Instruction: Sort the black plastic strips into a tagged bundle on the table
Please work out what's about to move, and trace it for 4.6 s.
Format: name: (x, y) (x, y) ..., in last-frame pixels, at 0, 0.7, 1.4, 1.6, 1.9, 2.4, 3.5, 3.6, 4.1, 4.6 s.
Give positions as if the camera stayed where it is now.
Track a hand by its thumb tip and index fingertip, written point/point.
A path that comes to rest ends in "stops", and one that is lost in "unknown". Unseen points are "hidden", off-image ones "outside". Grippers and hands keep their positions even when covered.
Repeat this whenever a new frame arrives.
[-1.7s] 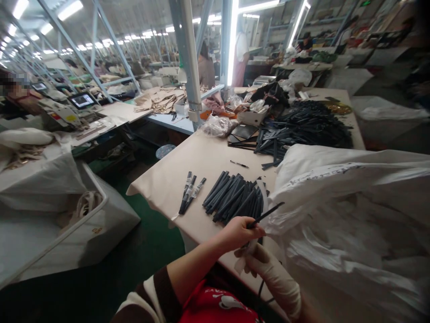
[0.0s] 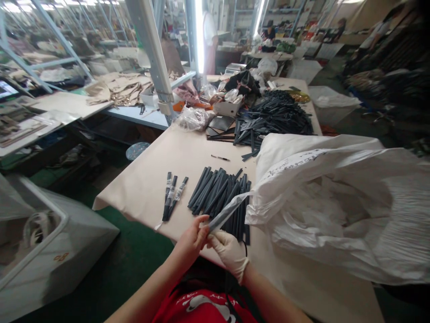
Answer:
black plastic strip: (218, 218) (205, 210) (178, 196) stops
black plastic strip: hidden hidden (200, 184) (196, 183) (238, 198) (287, 224) (264, 212) (279, 214) (292, 234) (277, 232)
black plastic strip: hidden hidden hidden hidden (244, 197) (305, 231) (303, 227) (328, 233) (322, 244) (289, 241)
black plastic strip: hidden hidden hidden hidden (242, 197) (302, 230) (300, 227) (326, 231) (313, 241) (282, 241)
clear plastic sleeve: (223, 214) (206, 209) (180, 191) stops
clear plastic sleeve: hidden hidden (320, 218) (335, 222) (313, 237) (285, 256) (275, 227) (287, 234) (351, 244) (337, 233)
left hand: (206, 229)/(207, 223) (199, 212)/(199, 220) (203, 188)/(198, 184) (199, 187)/(196, 186) (248, 214)/(244, 215) (317, 259)/(305, 247) (331, 263)/(304, 244) (350, 275)/(316, 251) (331, 280)/(307, 278) (284, 266)/(271, 268)
right hand: (215, 233)/(212, 236) (216, 210)/(209, 205) (328, 213)/(332, 213) (345, 221)/(342, 219) (333, 240)/(323, 238) (320, 287)/(298, 275) (341, 264)/(314, 262) (351, 269)/(322, 261) outside/(408, 267) (391, 248)/(364, 244)

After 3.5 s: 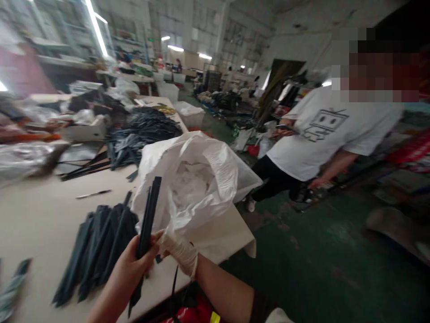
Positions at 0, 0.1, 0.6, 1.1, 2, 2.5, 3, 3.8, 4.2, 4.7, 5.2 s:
black plastic strip: (148, 229) (160, 221) (174, 229) (170, 235) (130, 255) (130, 255) (124, 259) (28, 306) stops
black plastic strip: (145, 229) (163, 220) (147, 237) (134, 253) (14, 315) (44, 286) (74, 254) (89, 252) (159, 236) (142, 244) (130, 267)
black plastic strip: (142, 231) (159, 220) (141, 239) (132, 256) (29, 312) (54, 286) (80, 256) (84, 265) (157, 248) (130, 254) (114, 286)
clear plastic sleeve: (160, 235) (170, 233) (197, 209) (191, 207) (131, 256) (132, 256) (126, 260) (34, 289) stops
clear plastic sleeve: hidden hidden hidden hidden hidden hidden hidden (163, 206) (162, 259) (164, 228) (144, 233)
left hand: (165, 242)/(158, 240) (173, 241)/(165, 238) (153, 261)/(148, 273) (133, 280)/(128, 292) (60, 287)/(65, 298) (65, 283)/(79, 284) (80, 269)/(87, 271) (94, 256)/(100, 261) (172, 240)/(170, 243) (136, 263)/(143, 262) (121, 286)/(127, 297)
right hand: (164, 239)/(161, 250) (171, 237)/(165, 244) (202, 202)/(199, 209) (184, 206)/(182, 211) (96, 234)/(80, 238) (87, 232)/(85, 236) (87, 243)/(69, 258) (174, 202)/(178, 207) (168, 265)/(174, 259) (170, 221)/(172, 229) (151, 226)/(155, 231)

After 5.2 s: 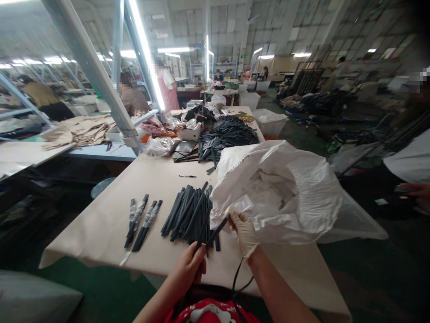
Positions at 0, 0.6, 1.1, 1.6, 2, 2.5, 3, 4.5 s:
black plastic strip: (214, 234) (198, 222) (166, 218) (151, 205) (143, 221) stops
black plastic strip: (200, 240) (184, 234) (164, 232) (146, 211) (234, 209) (251, 195) (215, 211) (217, 231)
clear plastic sleeve: (231, 214) (192, 218) (165, 210) (153, 202) (149, 213) (149, 213) hidden hidden
clear plastic sleeve: hidden hidden hidden (277, 200) (269, 212) (257, 228) (226, 218) (242, 224)
left hand: (206, 244)/(205, 254) (188, 228)/(183, 237) (163, 219)/(162, 228) (155, 209)/(153, 215) (238, 214)/(239, 215) (261, 205)/(259, 202) (222, 219)/(218, 221) (221, 246)/(221, 254)
right hand: (230, 212)/(230, 217) (208, 201)/(197, 204) (172, 208)/(169, 211) (275, 204)/(274, 197) (274, 210)/(272, 212) (268, 230)/(260, 235) (233, 207)/(224, 205) (253, 217)/(249, 222)

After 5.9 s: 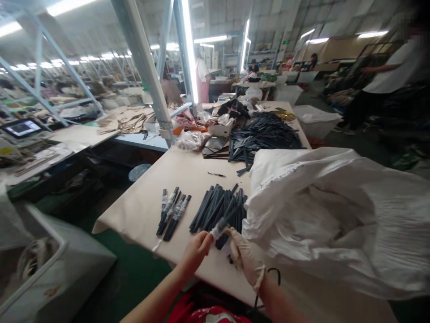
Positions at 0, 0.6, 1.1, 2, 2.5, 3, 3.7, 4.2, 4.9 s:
black plastic strip: (216, 231) (166, 213) stops
black plastic strip: hidden (206, 202) (235, 223) (269, 246) (242, 233) (210, 224) (180, 214) stops
clear plastic sleeve: (218, 229) (169, 210) stops
clear plastic sleeve: hidden (245, 223) (284, 231) (270, 252) (237, 235) (208, 222) (181, 209) stops
clear plastic sleeve: hidden hidden hidden hidden hidden (301, 219) (293, 255) (254, 240) (279, 228)
left hand: (209, 231)/(209, 243) (204, 205)/(202, 203) (237, 238)/(237, 244) (274, 265)/(268, 270) (230, 239)/(227, 248) unknown
right hand: (235, 229)/(226, 230) (250, 215)/(246, 218) (300, 226)/(295, 236) (321, 242)/(285, 227) (263, 227)/(251, 218) (303, 216)/(301, 217) (309, 277)/(297, 275) (258, 238)/(258, 249) (292, 221)/(280, 222)

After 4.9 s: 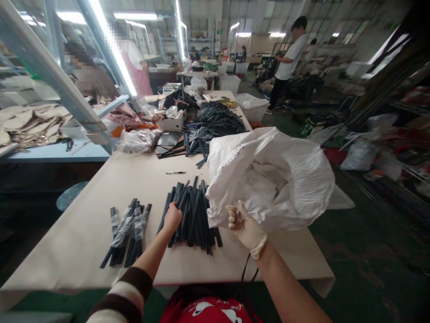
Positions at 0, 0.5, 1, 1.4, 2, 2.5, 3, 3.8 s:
black plastic strip: (179, 205) (226, 241) (224, 226) (211, 226) (147, 214) (139, 212) stops
black plastic strip: hidden hidden hidden hidden hidden (179, 207) (197, 219) (273, 218)
clear plastic sleeve: (234, 212) (246, 209) (224, 224) (212, 223) (147, 216) (138, 211) stops
clear plastic sleeve: hidden hidden hidden hidden hidden (244, 205) (258, 206) (270, 230)
left hand: (181, 211)/(179, 206) (219, 274)/(219, 279) (219, 261)/(217, 264) (201, 249)/(199, 262) (145, 226)/(146, 217) (174, 212)/(172, 206) (202, 226)/(204, 224) (264, 228)/(267, 226)
right hand: (240, 203)/(231, 208) (259, 205)/(246, 210) unknown

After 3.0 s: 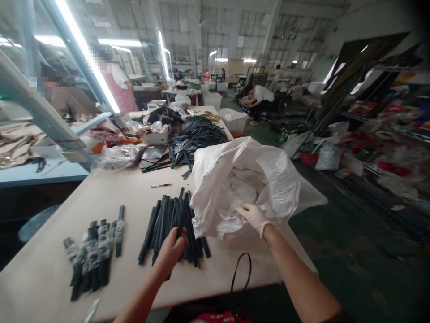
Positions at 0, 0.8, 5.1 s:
black plastic strip: (179, 229) (249, 219) (215, 243)
clear plastic sleeve: (236, 210) (247, 231) hidden
left hand: (184, 236)/(187, 233) (242, 229)/(245, 228) (225, 266)/(223, 263)
right hand: (235, 209)/(239, 217) (253, 229)/(242, 242) unknown

